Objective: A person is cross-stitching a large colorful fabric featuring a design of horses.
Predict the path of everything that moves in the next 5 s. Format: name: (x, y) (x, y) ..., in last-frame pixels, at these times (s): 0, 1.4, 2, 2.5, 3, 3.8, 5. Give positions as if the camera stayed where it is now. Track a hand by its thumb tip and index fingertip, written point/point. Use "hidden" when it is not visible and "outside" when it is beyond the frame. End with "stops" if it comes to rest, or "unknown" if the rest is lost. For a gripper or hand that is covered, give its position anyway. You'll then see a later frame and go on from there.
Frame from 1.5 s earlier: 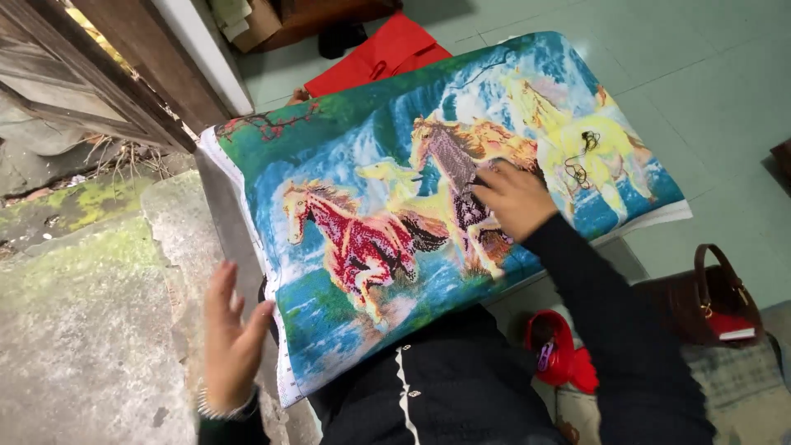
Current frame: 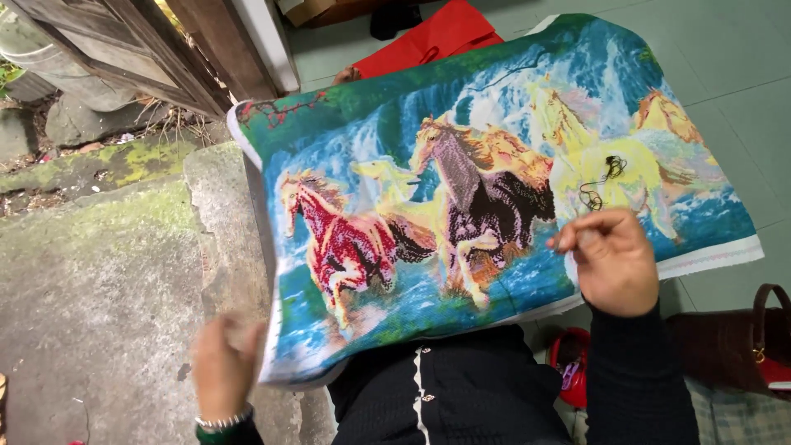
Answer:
horse-pattern cross-stitch fabric: (501, 188) (488, 189) (491, 187) (494, 185) (484, 189) (465, 193) (475, 203)
needle with dark thread: (551, 246) (475, 205) (483, 214) (477, 200) (463, 198) (385, 232) (346, 284)
left hand: (264, 335)/(250, 326) (347, 387)/(331, 365) unknown
right hand: (581, 233)/(582, 228) (484, 210)/(478, 209) (488, 203)/(481, 209) (482, 205)/(475, 206) (470, 200)/(466, 201) (395, 237)/(386, 239) (354, 309)/(355, 303)

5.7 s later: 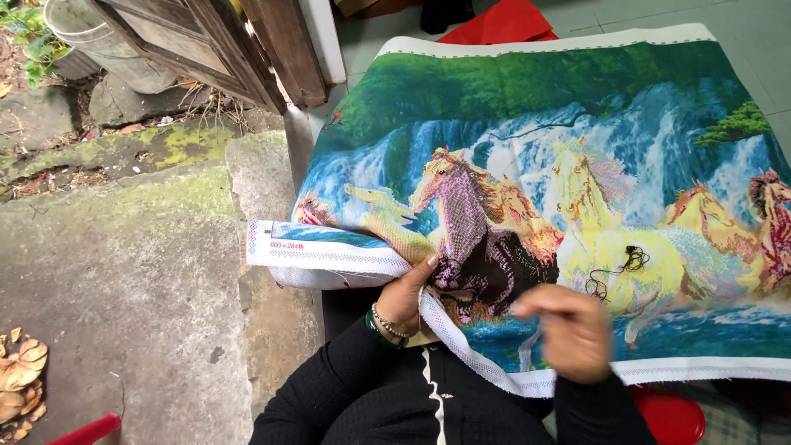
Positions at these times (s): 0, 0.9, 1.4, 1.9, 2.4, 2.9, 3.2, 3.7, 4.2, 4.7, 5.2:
needle with dark thread: (517, 309) (536, 188) (501, 158) (457, 264) (455, 262) (443, 254) stops
left hand: (433, 258)/(437, 247) (433, 260)/(437, 250) (447, 253)/(444, 251) (454, 261)/(446, 255) (454, 259)/(444, 249) (466, 252)/(461, 251) (462, 251)/(456, 249) (462, 248)/(455, 247) (464, 258)/(458, 256) (480, 268)/(471, 254) (467, 266)/(465, 255)
right hand: (540, 317)/(540, 308) (576, 181)/(567, 185) (524, 157)/(509, 157) (466, 264)/(464, 263) (464, 263)/(459, 263) (457, 246)/(453, 257) (453, 247)/(456, 255) (454, 249)/(456, 253) (453, 248)/(454, 256) (450, 250)/(453, 257) (451, 252)/(445, 258)

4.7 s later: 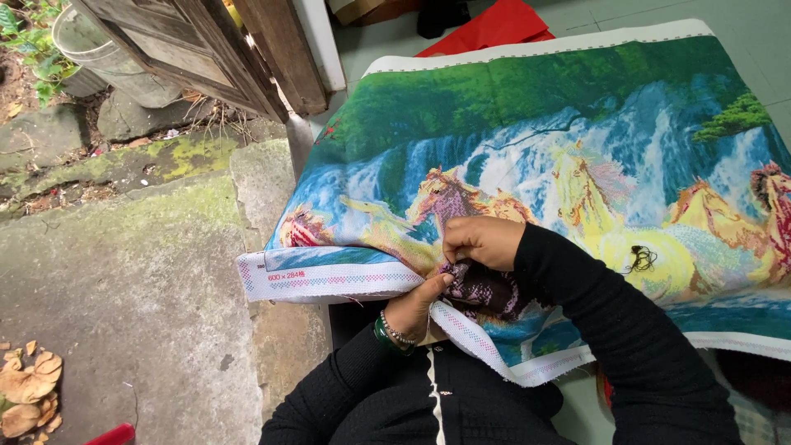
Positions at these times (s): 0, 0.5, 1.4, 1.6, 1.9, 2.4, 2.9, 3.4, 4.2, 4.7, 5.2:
needle with dark thread: (449, 263) (446, 264) (496, 394) (526, 440) (479, 315) (462, 271) (457, 267) (456, 267) (458, 268) (459, 271) (448, 271)
left hand: (481, 272)/(472, 257) (469, 270)/(467, 258) (434, 259)/(450, 249) (437, 254)/(446, 244) (444, 251)/(441, 247) (447, 263)/(441, 242) (453, 265)/(440, 242) (452, 263)/(437, 241) (455, 266)/(449, 252) (458, 271)/(457, 256) (468, 281)/(470, 263)
right hand: (452, 253)/(455, 260) (453, 256)/(448, 262) (518, 417)/(508, 419) outside (500, 337)/(486, 335) (471, 272)/(467, 269) (472, 271)/(464, 269) (471, 271)/(462, 267) (472, 271)/(463, 269) (472, 272)/(465, 272) (461, 274)/(450, 266)

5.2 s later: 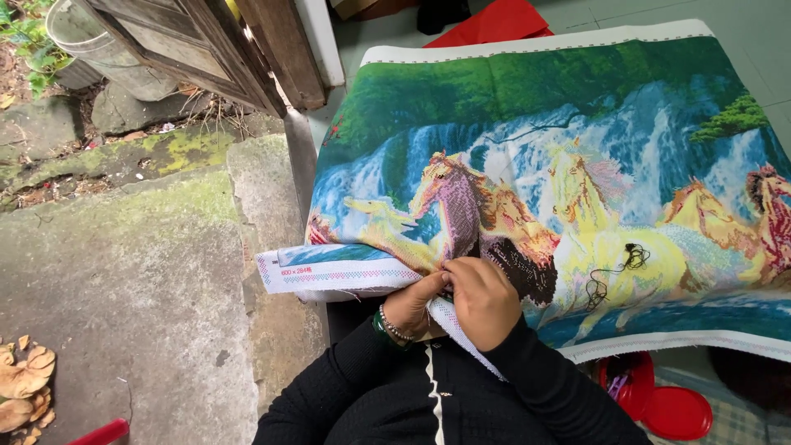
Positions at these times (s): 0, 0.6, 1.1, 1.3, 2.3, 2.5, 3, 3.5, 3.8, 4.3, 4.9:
needle with dark thread: (445, 268) (570, 209) (507, 231) (452, 277) (454, 260) (453, 259) (443, 279) (441, 279) (443, 279) (445, 276) (446, 271)
left hand: (465, 278)/(467, 261) (439, 260)/(441, 243) (442, 258)/(438, 243) (446, 259)/(436, 243) (451, 261)/(437, 243) (449, 259)/(434, 239) (443, 256)/(442, 243) (439, 261)/(447, 256) (440, 260)/(447, 257) (442, 262)/(450, 255) (443, 258)/(455, 252)
right hand: (458, 272)/(447, 264) (626, 219)/(630, 218) (525, 230)/(515, 231) (466, 278)/(454, 273) (469, 270)/(460, 265) (465, 271)/(461, 265) (442, 285)/(454, 281) (443, 285)/(453, 282) (447, 281)/(452, 279) (450, 278)/(454, 279) (444, 276)/(453, 245)

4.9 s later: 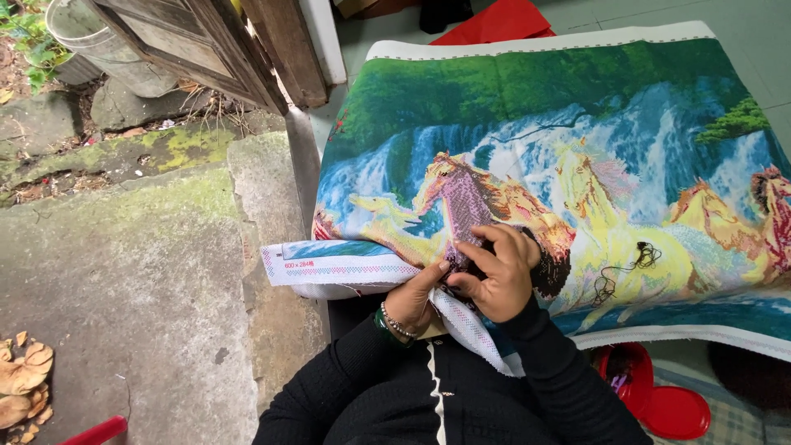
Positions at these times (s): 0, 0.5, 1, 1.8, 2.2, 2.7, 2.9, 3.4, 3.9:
needle with dark thread: (452, 269) (502, 245) (610, 210) (461, 267) stops
left hand: (449, 256)/(460, 251) (444, 251)/(451, 247) (444, 259)/(447, 240) (455, 253)/(446, 238) (460, 260)/(447, 237) (464, 261)/(451, 239) (464, 264)/(451, 242) (461, 265)/(454, 245) (463, 265)/(461, 248)
right hand: (450, 274)/(459, 244) (530, 205)/(528, 204) (682, 196)/(680, 199) (469, 270)/(465, 264) (471, 269)/(467, 265) (468, 266)/(467, 265) stops

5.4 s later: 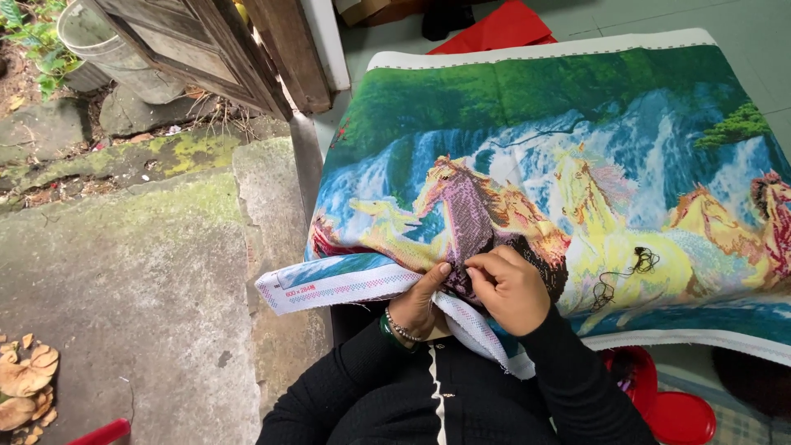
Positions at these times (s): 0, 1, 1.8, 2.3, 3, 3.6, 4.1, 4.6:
left hand: (452, 256)/(450, 249) (468, 267)/(463, 252) (462, 267)/(467, 259) (461, 263)/(457, 251) (463, 261)/(464, 251) (466, 263)/(470, 257) stops

